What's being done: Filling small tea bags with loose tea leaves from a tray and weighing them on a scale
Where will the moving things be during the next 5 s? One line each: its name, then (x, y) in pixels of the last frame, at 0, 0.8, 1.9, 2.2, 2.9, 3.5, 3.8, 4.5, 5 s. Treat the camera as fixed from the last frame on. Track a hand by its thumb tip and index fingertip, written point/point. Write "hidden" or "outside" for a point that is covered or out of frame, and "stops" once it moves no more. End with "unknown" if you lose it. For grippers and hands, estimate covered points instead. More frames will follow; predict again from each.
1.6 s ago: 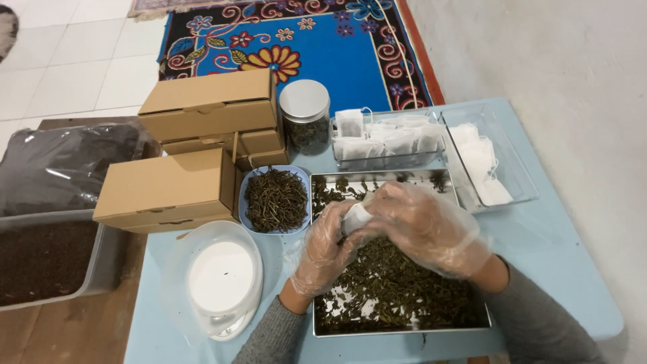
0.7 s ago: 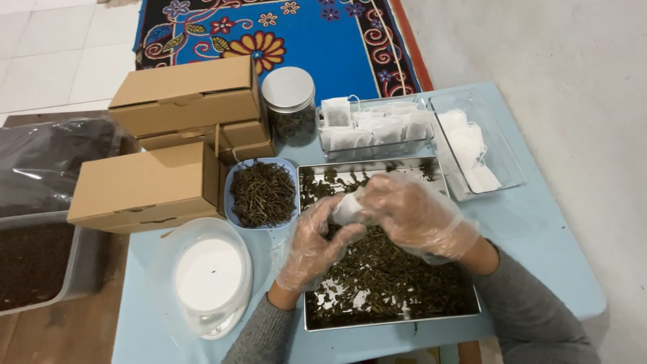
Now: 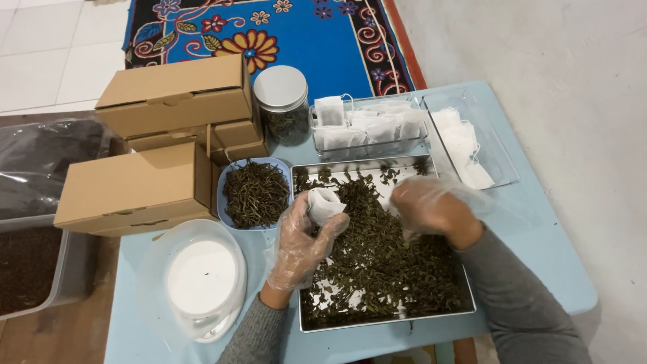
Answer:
small white tea bag: (325, 206) (325, 206) (321, 204) (322, 205) (352, 217) (344, 206) (341, 209) (326, 206) (324, 204)
left hand: (346, 217)/(332, 199) (343, 215)/(330, 200) (342, 214)/(328, 198) (342, 215)/(328, 199) (359, 226)/(353, 214) (347, 220)/(343, 199) (346, 219)/(347, 209) (349, 216)/(330, 200) (346, 213)/(330, 199)
right hand: (399, 218)/(403, 218) (386, 210)/(381, 201) (374, 197)/(377, 196) (386, 194)/(388, 194) (377, 213)/(367, 208) (365, 197)/(356, 198) (350, 206)/(350, 207) (403, 233)/(402, 225) (369, 204)/(366, 217)

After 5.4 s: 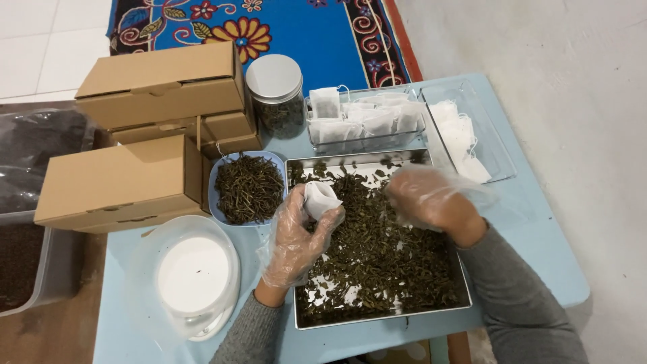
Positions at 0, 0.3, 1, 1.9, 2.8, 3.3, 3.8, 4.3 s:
small white tea bag: (321, 200) (322, 200) (341, 208) (333, 207) (331, 205) (303, 194) (295, 190) (295, 190)
left hand: (342, 209)/(325, 194) (342, 210)/(326, 193) (349, 217)/(338, 204) (341, 214)/(333, 203) (338, 211)/(329, 198) (318, 198)/(304, 185) (311, 193)/(296, 185) (308, 195)/(294, 186)
right hand: (388, 173)/(381, 178) (370, 190)/(360, 200) (359, 195)/(359, 196) (385, 199)/(395, 200) (385, 195)/(390, 198) (376, 197)/(381, 200) (379, 203)/(383, 205) (360, 213)/(363, 213)

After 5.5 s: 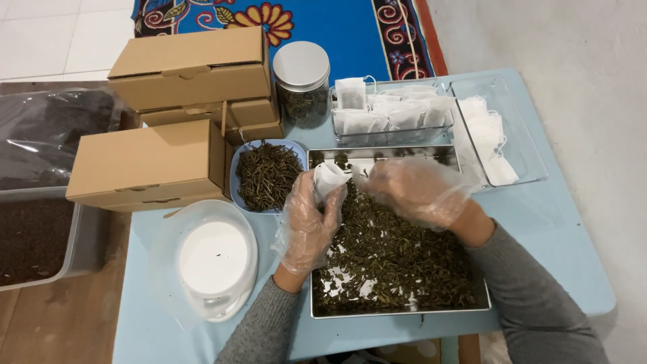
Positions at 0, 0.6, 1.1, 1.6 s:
small white tea bag: (330, 179) (331, 180) (332, 178) (350, 190)
left hand: (340, 186)/(327, 175) (343, 187)/(330, 176) (344, 187)/(330, 174) (356, 194)/(352, 181)
right hand: (381, 206)/(380, 204) (385, 204)/(383, 200) (391, 182)/(394, 186) (413, 185)/(409, 182)

